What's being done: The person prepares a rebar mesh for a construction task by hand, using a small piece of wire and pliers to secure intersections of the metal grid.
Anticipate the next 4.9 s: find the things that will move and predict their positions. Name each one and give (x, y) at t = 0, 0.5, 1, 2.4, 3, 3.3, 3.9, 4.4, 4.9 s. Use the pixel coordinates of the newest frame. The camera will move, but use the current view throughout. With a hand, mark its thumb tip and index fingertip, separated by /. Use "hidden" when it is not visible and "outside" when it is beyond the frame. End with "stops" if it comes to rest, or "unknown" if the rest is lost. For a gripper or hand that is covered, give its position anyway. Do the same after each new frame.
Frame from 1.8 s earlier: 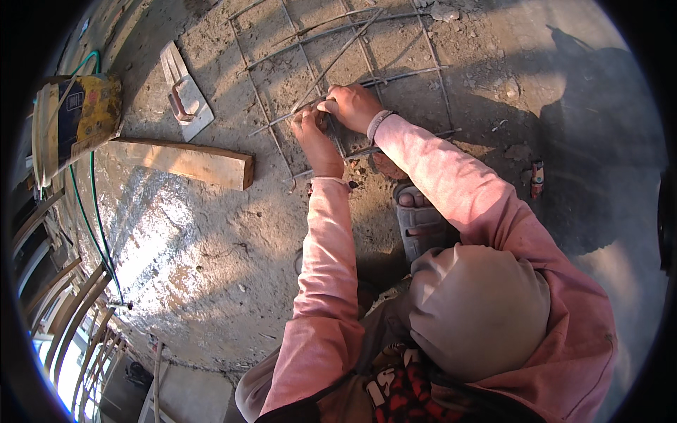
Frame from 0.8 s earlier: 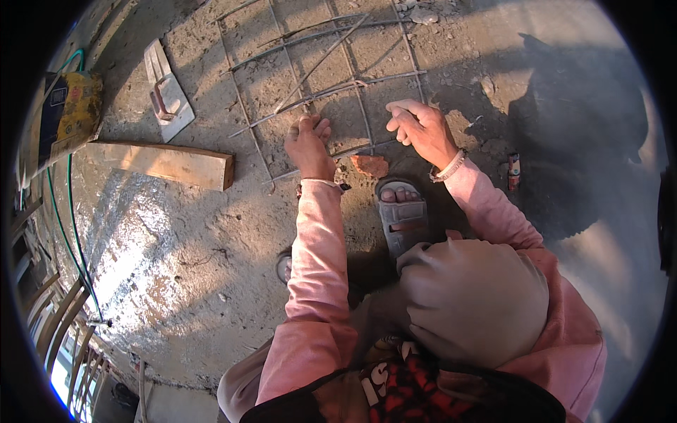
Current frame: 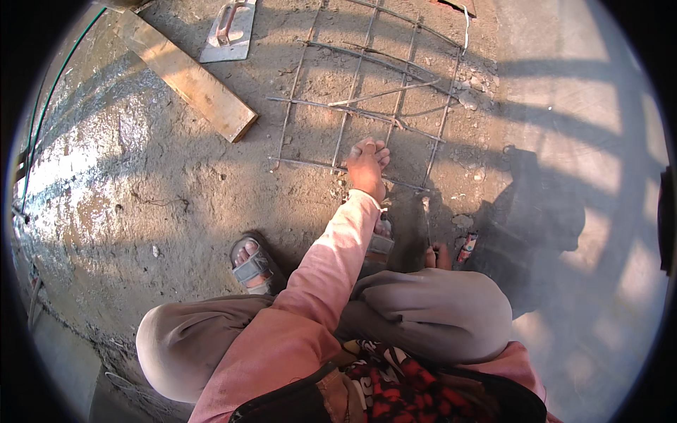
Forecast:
long-handled metal pliers: (427, 220) (390, 164) (383, 147) (390, 128) (393, 118) (405, 132) (396, 125) (394, 133) (381, 129)
left hand: (370, 139)/(373, 138) (379, 145)/(388, 149) (367, 134)/(376, 135) (390, 109)/(394, 110) (387, 100)/(391, 101) (398, 110)/(405, 117) (382, 101)/(390, 103) (383, 113)/(398, 118) (366, 120)/(388, 122)
right hand: (425, 249)/(430, 246) (414, 179)/(412, 169) (404, 155)/(403, 143) (410, 148)/(421, 140) (417, 136)/(422, 121) (421, 161)/(429, 160) (414, 146)/(413, 120) (417, 160)/(415, 144) (419, 158)/(423, 145)

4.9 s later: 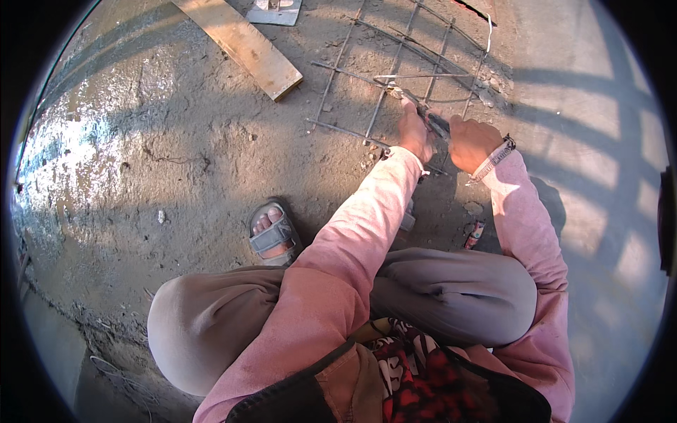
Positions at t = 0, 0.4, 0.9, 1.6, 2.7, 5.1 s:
rebar mesh grid: (407, 66) (407, 66) (407, 66) (422, 93) (428, 87) (407, 83)
long-handled metal pliers: (421, 111) (430, 148) (399, 150) (452, 193) hidden (452, 217)
left hand: (405, 102)/(426, 107) (421, 146)/(413, 150) (396, 138)/(386, 148) (391, 98)/(383, 92) (372, 70)/(362, 61) (343, 176)/(340, 159)
right hand: (457, 141)/(460, 130) (446, 188)/(446, 181) (417, 194)/(415, 183) (451, 244)/(453, 231) (447, 142)/(444, 130) (436, 105)/(444, 101)

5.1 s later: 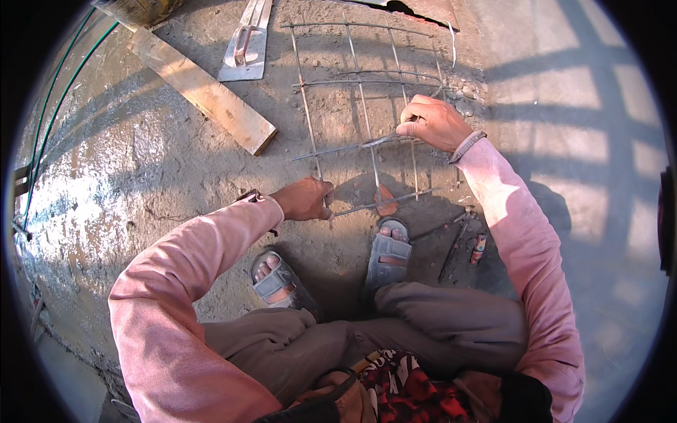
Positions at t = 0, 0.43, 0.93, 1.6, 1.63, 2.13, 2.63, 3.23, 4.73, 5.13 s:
rebar mesh grid: (372, 114) (380, 102) (372, 106) (373, 100) (377, 97) (419, 48) (420, 75) (414, 101) (403, 72) (403, 72)
wooden plank: (201, 90) (201, 90) (201, 90) (195, 88) (195, 87) (194, 85) (195, 91) (185, 95) (182, 91) (183, 89)
left hand: (330, 217)/(324, 200) (324, 200)/(321, 183) (312, 172)/(309, 156) (211, 118)/(194, 74) (212, 119)/(195, 75) (213, 96)/(205, 78) (216, 115)/(197, 82) (185, 62)/(162, 78) (188, 62)/(157, 83) (187, 65)/(155, 84)
right hand: (403, 130)/(411, 123) (398, 118)/(407, 113) (391, 109)/(397, 107) (413, 85)/(412, 89) (414, 79)/(413, 83) (476, 37)/(471, 37) (460, 52)/(456, 54) (450, 102)/(446, 107) (379, 11)/(378, 17) (381, 12)/(379, 20)

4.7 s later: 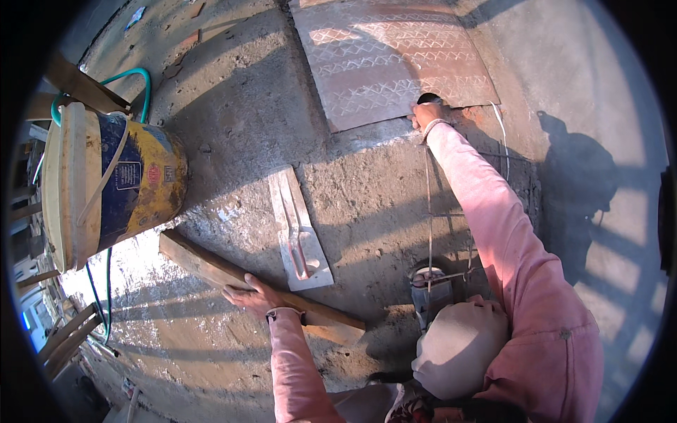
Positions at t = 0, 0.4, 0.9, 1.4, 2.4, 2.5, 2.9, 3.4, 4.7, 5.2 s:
rebar mesh grid: (457, 217) (457, 217) (457, 217) (457, 217) (457, 217) (457, 217) (473, 208) (482, 179) (383, 50) (384, 47)
patterned brown ceramic tile: (391, 61) (394, 56) (398, 53) (404, 52) (444, 84) stops
right hand: (408, 100)/(408, 107) (411, 100)/(412, 112) (415, 101)/(416, 110) (408, 103)/(409, 113) (514, 195)/(514, 186) (503, 240)/(506, 229) (481, 282)/(495, 276) (486, 249)/(503, 238) (374, 40)/(396, 25) (386, 38)/(396, 41)

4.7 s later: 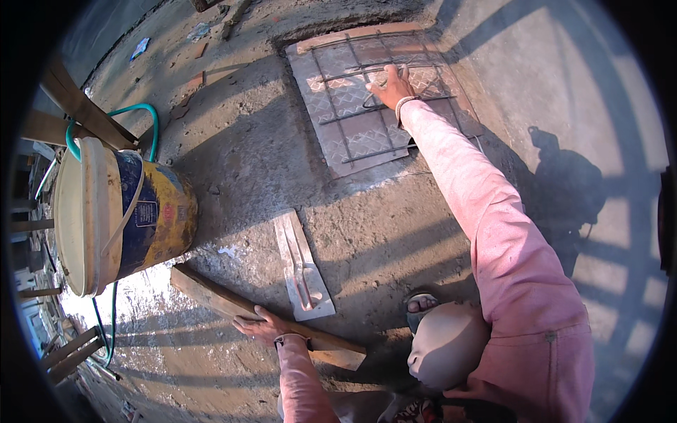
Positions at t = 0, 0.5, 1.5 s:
rebar mesh grid: (379, 95) (380, 92) (400, 112)
right hand: (371, 87)/(390, 70) (382, 84)/(390, 86) (451, 249)/(454, 245)

